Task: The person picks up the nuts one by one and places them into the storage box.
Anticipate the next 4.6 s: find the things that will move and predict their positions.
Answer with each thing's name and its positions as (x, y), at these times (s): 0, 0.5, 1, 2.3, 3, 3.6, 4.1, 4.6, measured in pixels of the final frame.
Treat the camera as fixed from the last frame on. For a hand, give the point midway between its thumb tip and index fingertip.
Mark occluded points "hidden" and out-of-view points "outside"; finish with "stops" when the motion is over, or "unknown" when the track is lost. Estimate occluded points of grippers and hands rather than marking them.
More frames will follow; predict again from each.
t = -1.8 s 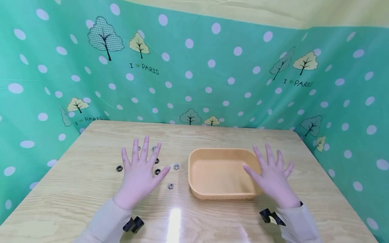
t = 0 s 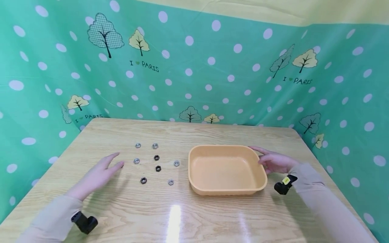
left hand: (117, 157) (108, 160) (116, 166) stops

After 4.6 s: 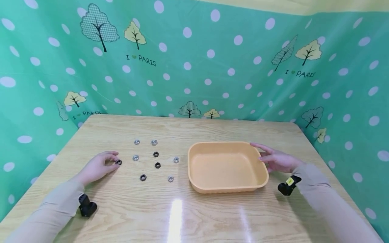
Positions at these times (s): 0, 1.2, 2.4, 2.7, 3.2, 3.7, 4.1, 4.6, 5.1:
black hex nut: (119, 162) (117, 156) (139, 149) (149, 148) (164, 144) (176, 137) (185, 133) (202, 126) (216, 124)
left hand: (115, 165) (113, 159) (135, 152) (145, 150) (161, 146) (173, 139) (182, 135) (199, 128) (215, 126)

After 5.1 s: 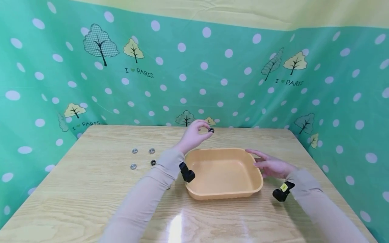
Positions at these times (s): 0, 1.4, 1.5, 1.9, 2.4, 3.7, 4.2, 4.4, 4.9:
black hex nut: (211, 130) (238, 148) (239, 150) (240, 156) (240, 163) (234, 169) stops
left hand: (209, 132) (237, 151) (237, 152) (239, 157) (239, 165) (231, 171) stops

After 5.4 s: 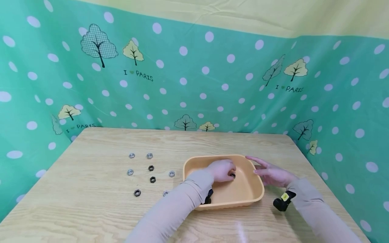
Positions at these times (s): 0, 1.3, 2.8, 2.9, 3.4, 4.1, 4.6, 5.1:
left hand: (232, 177) (228, 173) (187, 173) (184, 172) (161, 173) (134, 169) (124, 170) (122, 169)

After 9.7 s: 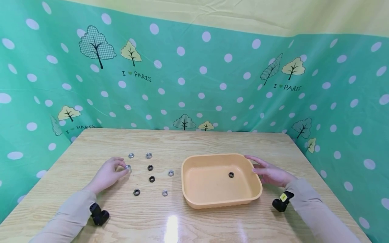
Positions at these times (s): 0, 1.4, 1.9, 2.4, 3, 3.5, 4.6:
silver hex nut: (128, 167) (128, 164) (130, 164) (134, 163) (143, 160) (154, 156) (175, 155)
left hand: (123, 172) (124, 168) (126, 167) (130, 166) (138, 163) (150, 160) (172, 158)

